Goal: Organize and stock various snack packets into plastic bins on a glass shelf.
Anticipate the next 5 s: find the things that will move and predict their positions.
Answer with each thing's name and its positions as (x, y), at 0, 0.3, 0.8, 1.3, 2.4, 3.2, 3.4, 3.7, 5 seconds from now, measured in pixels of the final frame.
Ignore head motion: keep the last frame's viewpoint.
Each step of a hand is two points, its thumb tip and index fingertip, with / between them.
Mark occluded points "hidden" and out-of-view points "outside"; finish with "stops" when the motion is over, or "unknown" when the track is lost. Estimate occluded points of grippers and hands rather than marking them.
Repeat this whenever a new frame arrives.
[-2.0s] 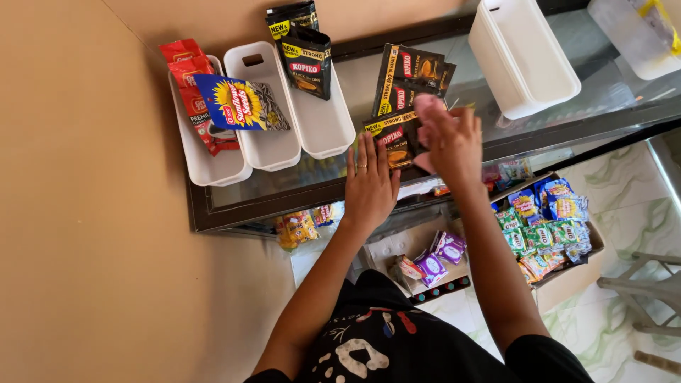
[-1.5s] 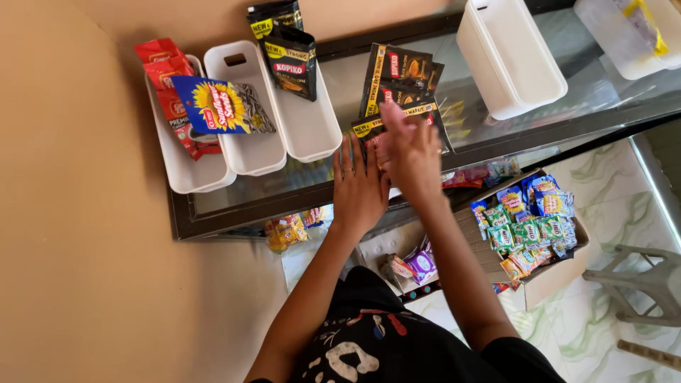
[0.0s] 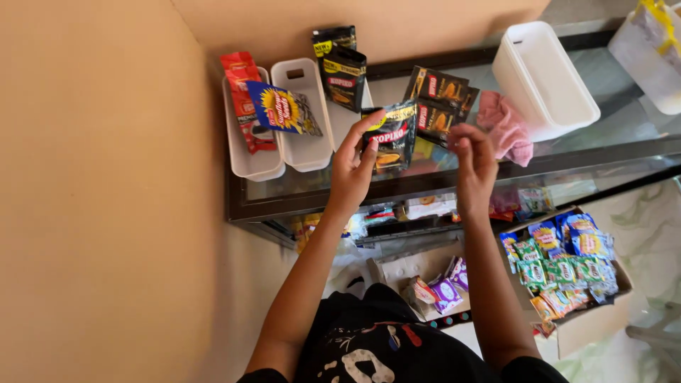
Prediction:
pink cloth: (504, 128) (504, 128) (504, 128) (504, 128) (504, 128) (504, 128) (504, 128) (504, 128) (474, 133)
black Kopiko twin sachet: (388, 138) (358, 142) (337, 142) (338, 75) (329, 79) (329, 85) (331, 86) (332, 87) (321, 90)
black Kopiko twin sachet: (437, 103) (437, 103) (437, 103) (437, 103) (437, 103) (437, 103) (437, 103) (437, 103) (403, 153)
left hand: (375, 137)/(379, 112) (347, 144)/(347, 118) (330, 147)/(325, 135) (350, 161)/(354, 137) (350, 161)/(353, 150) (350, 163)/(354, 151) (351, 166)/(355, 152) (350, 168)/(355, 152) (390, 174)/(370, 133)
right hand: (466, 137)/(464, 123) (374, 158)/(376, 134) (353, 162)/(356, 139) (349, 93)/(361, 69) (343, 84)/(343, 28) (345, 81)/(330, 44) (340, 71)/(334, 33) (335, 68)/(335, 31) (423, 142)/(425, 121)

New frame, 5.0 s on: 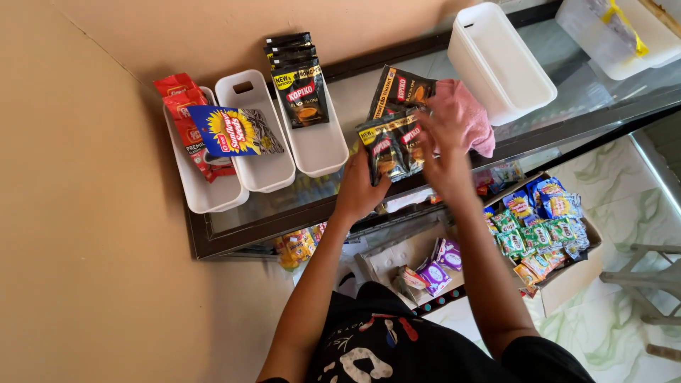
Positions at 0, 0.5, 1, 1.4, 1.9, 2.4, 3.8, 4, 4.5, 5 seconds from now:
pink cloth: (468, 117) (430, 103) (418, 96) (387, 137) (469, 122) (393, 147) (455, 120) (454, 125) (449, 125) (379, 144)
black Kopiko twin sachet: (396, 146) (396, 136) (394, 141) (405, 129) (436, 153) (395, 189) (398, 142) (409, 168) (397, 144) (412, 139)
left hand: (389, 172)/(362, 133) (397, 173)/(357, 134) (397, 174)/(363, 137) (383, 168)/(368, 144) (397, 168)/(411, 142) (376, 209)/(387, 184) (360, 167)/(354, 171) (380, 167)/(358, 138) (392, 174)/(360, 133) (389, 171)/(379, 142)
right hand: (419, 135)/(417, 113) (423, 121)/(428, 97) (425, 108)/(423, 94) (393, 161)/(387, 146) (477, 113)/(476, 104) (404, 177)/(393, 146) (465, 122)/(464, 116) (460, 120)/(461, 112) (457, 125)/(458, 115) (384, 157)/(379, 143)

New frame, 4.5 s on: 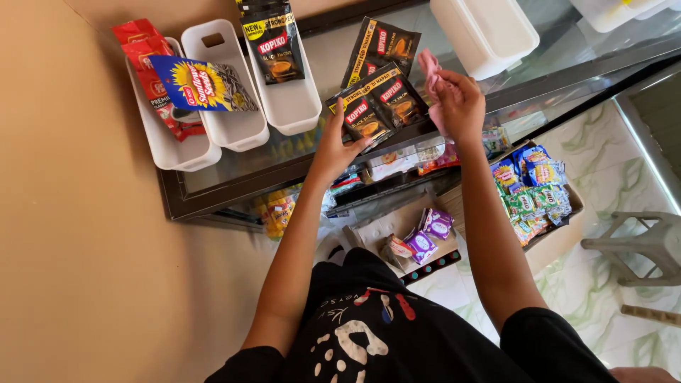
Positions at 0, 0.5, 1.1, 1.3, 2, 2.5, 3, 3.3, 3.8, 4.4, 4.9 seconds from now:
pink cloth: (432, 85) (354, 104) (416, 70) (348, 104) (429, 103) stops
black Kopiko twin sachet: (377, 106) (392, 102) (370, 106) (384, 100) (379, 105) (293, 126) (232, 52) (244, 75) (236, 72) (234, 56) (242, 57)
left hand: (371, 139)/(337, 94) (369, 137)/(358, 104) (370, 144)/(340, 97) (368, 148)/(345, 102) (368, 147)/(367, 100) (337, 124)/(304, 77) (316, 135)/(289, 102) (304, 146)/(305, 121) (308, 142)/(310, 123) (311, 143)/(315, 128) (313, 143)/(318, 129)
right hand: (440, 85)/(443, 74) (362, 120)/(355, 104) (427, 70)/(428, 57) (366, 128)/(357, 111) (405, 94)/(422, 69) (350, 115)/(348, 95) (297, 52)/(305, 17) (297, 78)/(301, 41) (293, 85)/outside (289, 73)/(295, 1) (289, 71)/outside

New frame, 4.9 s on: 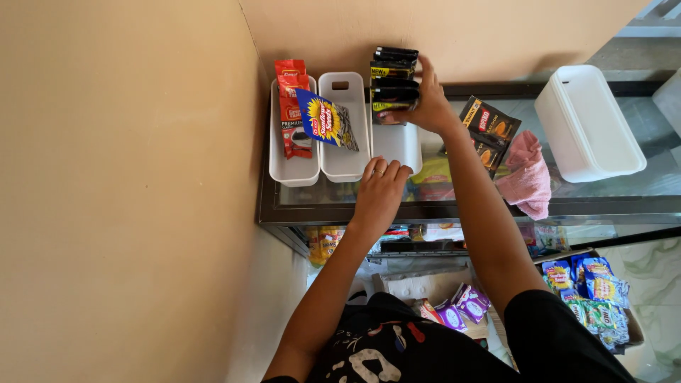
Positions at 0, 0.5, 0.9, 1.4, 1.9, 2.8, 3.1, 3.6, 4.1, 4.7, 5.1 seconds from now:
pink cloth: (527, 177) (527, 177) (527, 177) (527, 177) (526, 147) (470, 144) (450, 150) (501, 134) (507, 146) (529, 150) (445, 160)
black Kopiko twin sachet: (394, 104) (397, 114) (401, 141) stops
black Kopiko twin sachet: (486, 134) (486, 134) (476, 139) (470, 142) (467, 170) (454, 172) (472, 164) (461, 166) (477, 158) (455, 187) (441, 188)
left hand: (399, 183)/(407, 173) (400, 186)/(409, 176) (421, 187)/(425, 156) (441, 203)/(438, 192) (430, 205)/(446, 167) (440, 195)/(421, 160) (439, 193)/(420, 157) (441, 192)/(420, 150) (457, 157)/(451, 119) (433, 227)/(450, 216) (431, 230)/(447, 216)
right hand: (388, 120)/(421, 53) (391, 118)/(418, 51) (448, 140)/(467, 101) (443, 166)/(450, 148) (504, 157)/(504, 145) (468, 169)/(466, 150) (437, 181)/(431, 161) (494, 154)/(494, 140) (496, 163)/(498, 152) (523, 156)/(530, 146) (456, 187)/(444, 173)

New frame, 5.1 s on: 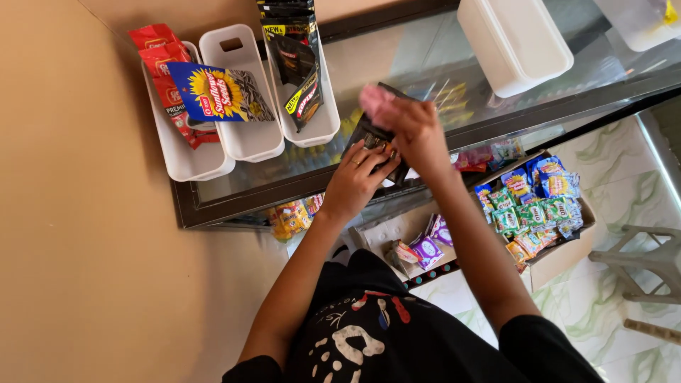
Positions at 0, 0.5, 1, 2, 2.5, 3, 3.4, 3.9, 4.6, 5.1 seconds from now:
pink cloth: (377, 104) (388, 131) (465, 89) (426, 70) (417, 95) (450, 57) (455, 59) (451, 67) (475, 71) (475, 71)
black Kopiko twin sachet: (304, 102) (304, 102) (304, 102) (304, 102) (304, 102) (304, 102) (304, 102) (304, 102) (302, 66) (302, 52)
black Kopiko twin sachet: (381, 136) (393, 133) (403, 102) (416, 99) (423, 104) (426, 105) (427, 87) (368, 77) (355, 59) (347, 28)
left hand: (383, 180)/(396, 162) (381, 179)/(386, 156) (390, 130)/(393, 110) (383, 135)/(369, 100) (401, 133)/(398, 99) (411, 143)/(405, 112) (412, 130)/(402, 94) (362, 111)/(350, 70) (336, 110)/(327, 68) (286, 49)/(287, 27)
right hand: (400, 128)/(383, 116) (399, 156)/(393, 146) (468, 99)/(467, 94) (431, 90)/(422, 77) (428, 111)/(417, 95) (454, 74)/(454, 61) (467, 66)/(465, 58) (466, 70)/(462, 53) (350, 81)/(345, 56) (348, 39)/(348, 18)

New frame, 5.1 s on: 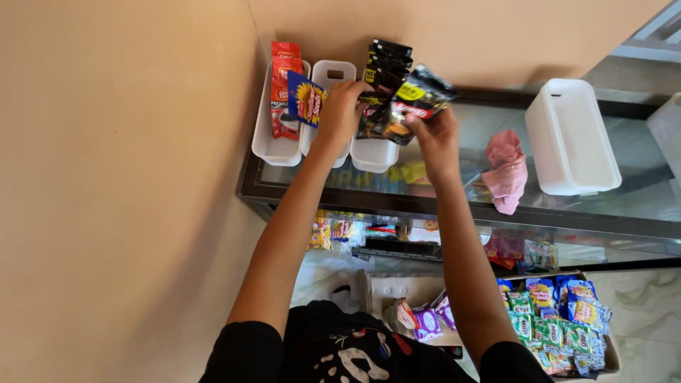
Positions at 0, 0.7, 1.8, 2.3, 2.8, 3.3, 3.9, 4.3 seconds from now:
black Kopiko twin sachet: (373, 112) (402, 85) (401, 90) (401, 90) (401, 90) (401, 90) (401, 90) hidden
black Kopiko twin sachet: (415, 105) (399, 117) (395, 122) (396, 119) (395, 124) (391, 114) (407, 125) (407, 125)
left hand: (363, 105)/(370, 90) (379, 94)/(385, 81) (392, 178)/(400, 172) (393, 175)/(400, 168) (393, 172)/(398, 164) (392, 172)/(398, 165) (394, 197)/(411, 170) (418, 251)/(422, 221)
right hand: (413, 114)/(419, 99) (399, 128)/(424, 103) (388, 123)/(434, 48) (385, 119)/(429, 63) (403, 122)/(432, 94) (400, 118)/(418, 94) (416, 164)/(427, 136) (428, 248)/(433, 226)

